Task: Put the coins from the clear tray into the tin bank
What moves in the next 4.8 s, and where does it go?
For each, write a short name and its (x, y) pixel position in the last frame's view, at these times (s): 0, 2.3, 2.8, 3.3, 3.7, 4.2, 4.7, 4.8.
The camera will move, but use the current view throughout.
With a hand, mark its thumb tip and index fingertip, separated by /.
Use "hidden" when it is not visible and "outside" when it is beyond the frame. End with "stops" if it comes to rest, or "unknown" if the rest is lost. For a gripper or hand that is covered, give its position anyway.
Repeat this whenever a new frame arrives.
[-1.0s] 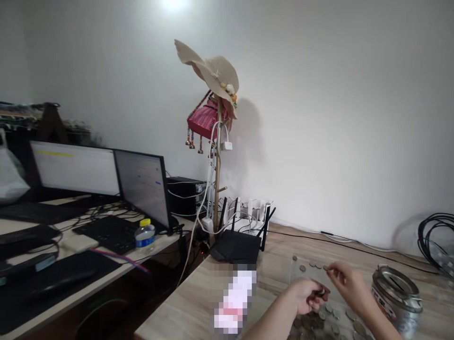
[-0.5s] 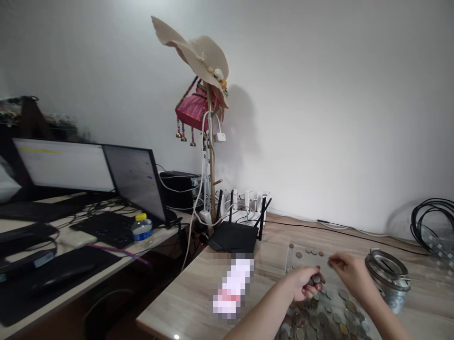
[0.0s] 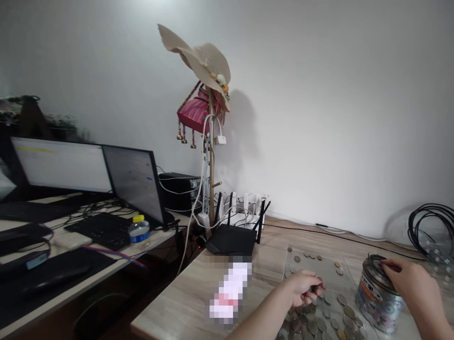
handful of coins: (316, 288) (317, 278) (313, 282) (313, 286) (313, 281) (314, 281) (315, 279) (316, 278)
left hand: (323, 282)/(323, 288) (324, 276)/(323, 281) (318, 272)/(321, 283) (323, 277)/(321, 283) (321, 274)/(321, 280) (319, 274)/(324, 280) (320, 278)/(319, 276) (321, 279)/(321, 276)
right hand: (384, 264)/(385, 262) (379, 259)/(380, 252) (340, 262)/(338, 259) (382, 263)/(383, 263) (380, 259)/(381, 253) (328, 271)/(326, 271) (383, 262)/(384, 261) (374, 258)/(375, 253)

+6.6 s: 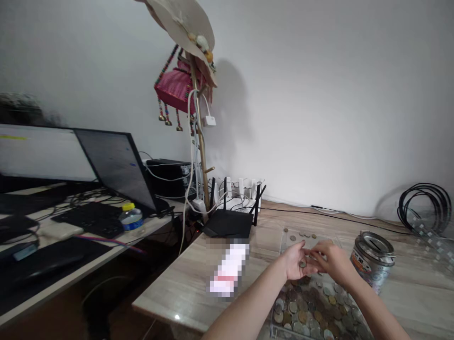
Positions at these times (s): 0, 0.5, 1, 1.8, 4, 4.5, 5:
left hand: (306, 241)/(319, 254) (301, 240)/(311, 246) (301, 239)/(312, 247) (302, 234)/(318, 246) (309, 310)/(310, 300) (285, 295)/(291, 289) (288, 290)/(293, 287)
right hand: (316, 253)/(313, 257) (373, 240)/(373, 240) (377, 240)/(379, 242) (339, 242)/(336, 240) (330, 318)/(323, 306) (326, 312)/(316, 296) (330, 315)/(327, 309)

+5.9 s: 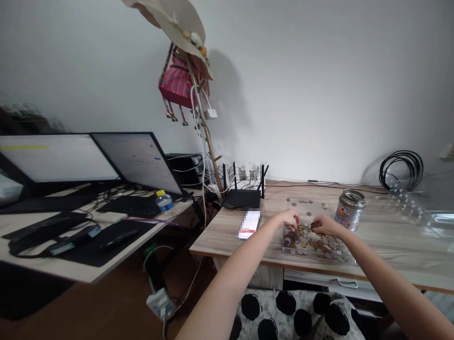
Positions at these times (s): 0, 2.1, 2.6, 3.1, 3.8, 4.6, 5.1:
handful of coins: (314, 226) (324, 223) (317, 219) (316, 213) (313, 209) (304, 209) (305, 208)
left hand: (298, 228)/(300, 225) (298, 228)/(298, 227) (294, 227)/(297, 223) (295, 227)/(295, 225) (306, 227)/(303, 227) (308, 207)/(309, 213) unknown
right hand: (314, 230)/(316, 231) (324, 223)/(325, 221) (321, 223)/(320, 222) (319, 219)/(320, 218) (312, 213)/(315, 213) (308, 206)/(309, 207) (345, 186)/(345, 187)

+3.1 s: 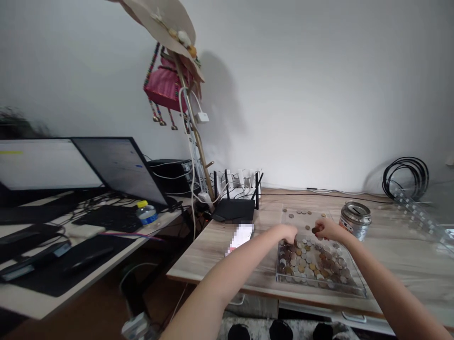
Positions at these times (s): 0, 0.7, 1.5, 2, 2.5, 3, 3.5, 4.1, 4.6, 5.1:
handful of coins: (316, 230) (313, 225) (302, 226) (303, 224) (304, 223) (305, 222) (302, 225) (306, 226) (300, 222) (305, 222)
left hand: (292, 246)/(292, 243) (304, 247)/(301, 246) (307, 222)/(308, 230) unknown
right hand: (319, 236)/(320, 235) (311, 229)/(315, 229) (307, 221)/(308, 222) (348, 199)/(349, 200) (355, 207)/(355, 209) (308, 218)/(305, 216) (358, 208)/(357, 208) (311, 215)/(307, 215) (357, 208)/(358, 208) (309, 217)/(304, 219)

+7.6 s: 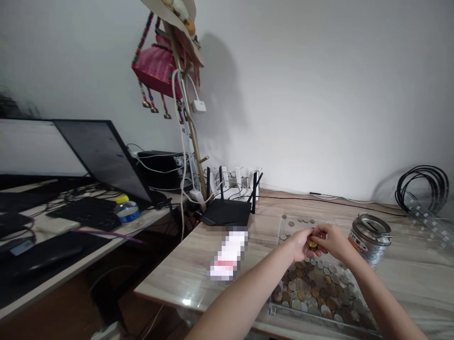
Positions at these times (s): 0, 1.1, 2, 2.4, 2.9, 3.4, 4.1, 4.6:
left hand: (316, 230)/(324, 241) (306, 222)/(316, 230) (319, 278)/(319, 257) (325, 274)/(319, 256) (325, 313)/(319, 290) (315, 317)/(318, 306) (293, 321)/(297, 309) (304, 319)/(316, 311)
right hand: (312, 237)/(311, 242) (311, 243)/(308, 244) (331, 224)/(328, 219) (315, 259)/(313, 243) (338, 323)/(328, 287) (338, 316)/(329, 298) (350, 328)/(342, 313) (341, 325)/(327, 305)

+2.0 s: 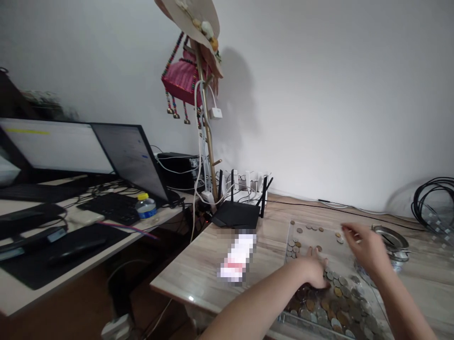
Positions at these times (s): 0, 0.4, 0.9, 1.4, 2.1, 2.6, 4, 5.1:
left hand: (330, 287)/(330, 266) (337, 283)/(330, 265) (337, 325)/(331, 300) (326, 327)/(330, 316) (303, 329)/(308, 317) (315, 328)/(327, 322) (322, 236)/(325, 245) (316, 235)/(321, 244)
right hand: (344, 233)/(340, 227) (326, 268)/(323, 251) (351, 337)/(339, 298) (351, 329)/(341, 309) outside/(355, 327) (354, 339)/(338, 317) (317, 233)/(319, 244) (374, 223)/(374, 222)

